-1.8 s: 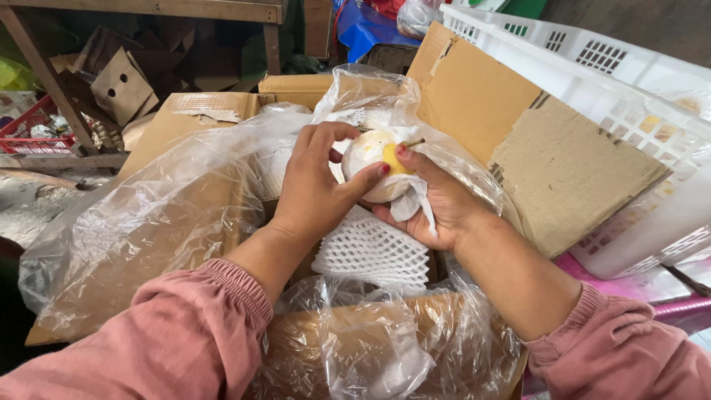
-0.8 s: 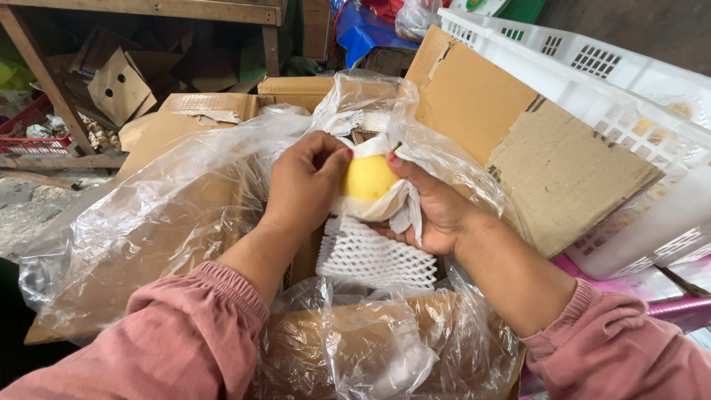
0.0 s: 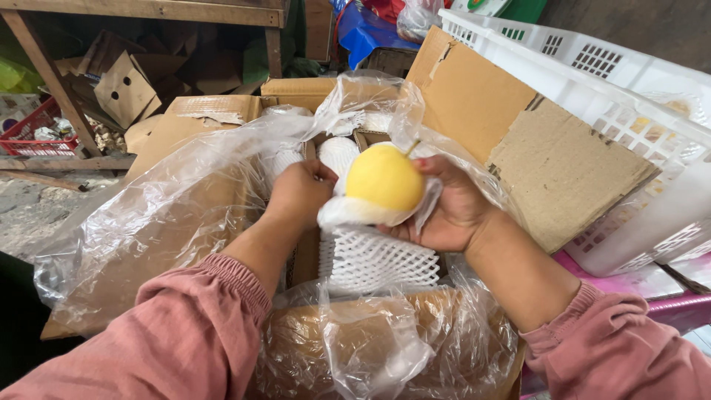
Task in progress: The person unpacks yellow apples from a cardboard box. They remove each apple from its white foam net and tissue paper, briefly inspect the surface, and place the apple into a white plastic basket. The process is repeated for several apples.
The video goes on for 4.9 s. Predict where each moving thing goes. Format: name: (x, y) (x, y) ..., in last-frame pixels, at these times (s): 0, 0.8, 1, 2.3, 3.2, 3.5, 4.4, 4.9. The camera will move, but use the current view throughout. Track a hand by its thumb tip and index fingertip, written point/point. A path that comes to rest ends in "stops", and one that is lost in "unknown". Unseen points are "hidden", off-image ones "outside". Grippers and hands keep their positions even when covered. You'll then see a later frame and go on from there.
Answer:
yellow apple: (384, 181) (377, 172) (373, 176) (365, 170) (385, 163) (380, 175) (361, 162) (333, 149)
white tissue paper: (372, 211) (411, 176) (409, 172) (397, 190) (398, 199) (381, 224) (379, 218) (381, 215)
left hand: (334, 183)/(329, 181) (394, 203)/(370, 140) (388, 201)/(365, 139) (349, 157)/(361, 132) (370, 175)/(350, 153) (374, 184)/(369, 158) (354, 152)/(366, 168) (290, 119)/(352, 153)
right hand: (419, 159)/(378, 165) (407, 160)/(384, 153) (412, 158)/(388, 156) (393, 171)/(369, 170) (425, 133)/(377, 159) (421, 145)/(368, 174) (404, 151)/(359, 172) (387, 171)/(358, 185)

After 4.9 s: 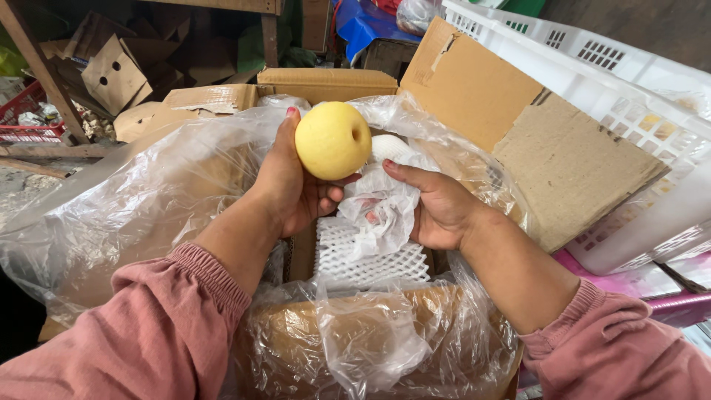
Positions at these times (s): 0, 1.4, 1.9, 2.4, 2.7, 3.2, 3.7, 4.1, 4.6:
yellow apple: (332, 140) (358, 197) (349, 184) (407, 196) (439, 169) (429, 165) (443, 164) (425, 184) (330, 188)
white tissue paper: (380, 208) (411, 194) (407, 207) (431, 231) (402, 227) (374, 191) (404, 170) (414, 189) (322, 190)
left hand: (289, 109)/(351, 145) (377, 226)/(338, 157) (364, 203)/(332, 150) (418, 231)/(377, 144) (342, 160)/(378, 199) (354, 145)/(367, 146) (359, 182)/(389, 127) (425, 250)/(404, 105) (365, 200)/(323, 158)
right hand: (387, 164)/(357, 177) (402, 201)/(385, 191) (419, 203)/(396, 193) (436, 191)/(401, 180) (505, 158)/(424, 152) (477, 151)/(420, 142) (490, 147)/(426, 148) (458, 154)/(402, 164) (370, 196)/(372, 185)

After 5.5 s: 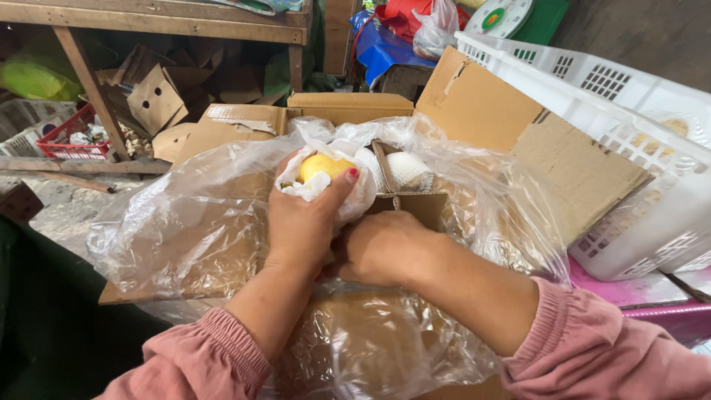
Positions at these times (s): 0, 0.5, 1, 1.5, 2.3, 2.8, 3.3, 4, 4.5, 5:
yellow apple: (325, 180) (323, 177) (306, 171) (409, 148) (372, 158) (388, 211) (365, 157) (368, 191) (367, 176) (422, 199)
white tissue paper: (328, 189) (328, 185) (302, 170) (410, 141) (372, 161) (385, 219) (359, 151) (365, 188) (364, 185) (417, 220)
white foam net: hidden hidden (398, 200) (399, 207) (399, 217) (395, 220) (391, 222) (415, 195) (416, 173) (429, 180)
left hand: (350, 176)/(323, 149) (344, 169)/(326, 150) (284, 142)/(302, 147) (379, 128)/(401, 118) (390, 174)/(361, 127) (394, 246)/(376, 157) (354, 134)/(358, 134) (382, 178)/(369, 165) (389, 187)/(363, 159) (416, 239)/(407, 166)
right hand: (341, 274)/(347, 259) (360, 277)/(362, 276) (382, 165)/(398, 189) (397, 186)/(400, 155) (403, 216)/(396, 196) (387, 252)/(393, 181) (406, 221)/(394, 211) (396, 228)/(398, 169) (446, 185)/(445, 157) (454, 167)/(401, 178)

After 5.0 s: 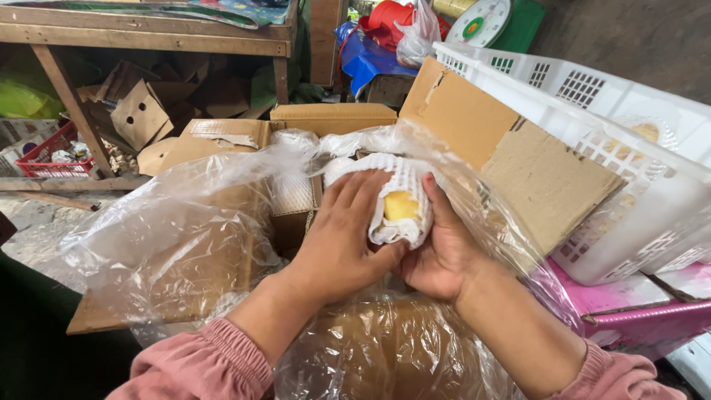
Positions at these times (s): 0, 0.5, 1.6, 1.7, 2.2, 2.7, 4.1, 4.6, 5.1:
yellow apple: (400, 207) (364, 212) (377, 223) (385, 218) (393, 209) (348, 186) hidden hidden hidden
white tissue paper: (397, 228) (365, 256) (408, 229) (402, 214) (399, 202) (338, 132) hidden hidden hidden
white foam net: (394, 189) (381, 207) (388, 225) (389, 222) (390, 213) (359, 190) hidden hidden hidden
white foam net: (338, 170) (338, 170) (338, 170) (338, 170) (338, 170) (338, 170) (338, 170) (325, 176) (331, 166)
left hand: (396, 246)/(383, 174) (318, 177)/(331, 205) (334, 179)/(320, 193) (337, 181)/(319, 191) (334, 189)/(322, 193) (350, 182)/(332, 149) (314, 192)/(295, 176) (321, 209)/(282, 163) (333, 222)/(292, 169)
right hand: (430, 174)/(380, 186) (363, 246)/(366, 200) (407, 202)/(371, 207) (407, 199)/(379, 203) (414, 192)/(385, 195) (427, 180)/(408, 181) unknown

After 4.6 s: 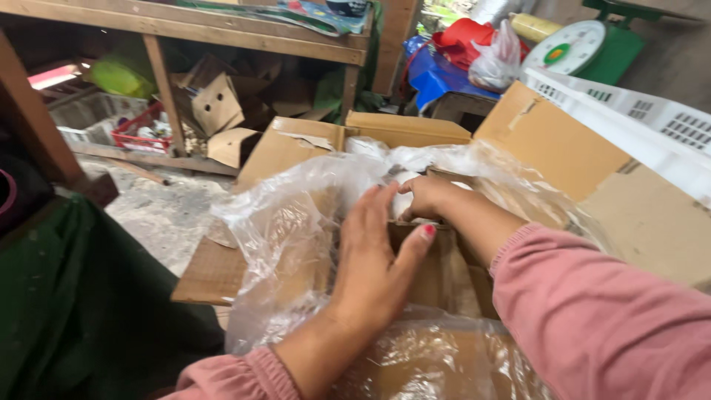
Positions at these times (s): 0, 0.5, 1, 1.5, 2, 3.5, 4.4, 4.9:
yellow apple: hidden hidden (463, 180) (520, 245) (523, 255) (497, 257) (479, 263) (479, 257)
white foam net: (404, 194) (406, 184) (475, 183) (543, 253) (561, 268) (520, 262) (491, 270) (491, 267)
clear plastic liner: (283, 233) (283, 233) (307, 218) (275, 229) (300, 248) stops
left hand: (422, 233)/(388, 181) (432, 247)/(396, 187) (383, 205)/(355, 184) (241, 192)/(223, 189) (508, 297)/(527, 190) (469, 252)/(472, 225) (450, 233)/(461, 246) (454, 225)/(462, 240)
right hand: (403, 218)/(401, 192) (397, 236)/(399, 213) (511, 159)/(451, 162) (571, 229)/(498, 226) (592, 228)/(492, 234) (539, 233)/(497, 223) (488, 262)/(482, 221) (488, 257)/(478, 220)

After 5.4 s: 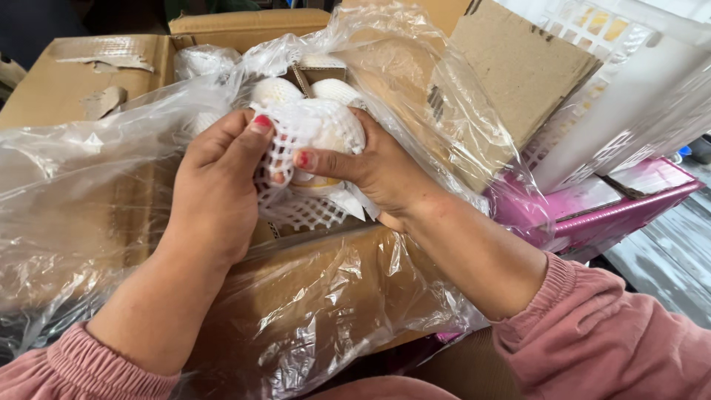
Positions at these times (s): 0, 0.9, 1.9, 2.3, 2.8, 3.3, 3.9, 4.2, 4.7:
yellow apple: (319, 150) (354, 124) (337, 116) (321, 115) (331, 110) (337, 119) (288, 128) (288, 127) (260, 124)
white tissue paper: (339, 189) (358, 130) (341, 135) (326, 130) (367, 147) (327, 173) (322, 201) (328, 201) (314, 189)
white foam net: (306, 156) (343, 184) (359, 185) (354, 188) (360, 195) (370, 186) (377, 199) (378, 196) (379, 183)
left hand: (260, 122)/(275, 136) (278, 135)/(267, 109) (342, 170)/(339, 135) (313, 154)/(299, 103) (311, 174)/(318, 156) (285, 124)/(267, 117) (278, 112)/(274, 83) (325, 159)/(256, 73) (250, 104)/(247, 119)
right hand: (310, 160)/(327, 112) (394, 90)/(326, 111) (378, 86)/(318, 124) (351, 125)/(317, 129) (383, 113)/(317, 114) (371, 136)/(324, 128) (333, 159)/(303, 162) (350, 153)/(313, 161) (355, 165)/(322, 158)

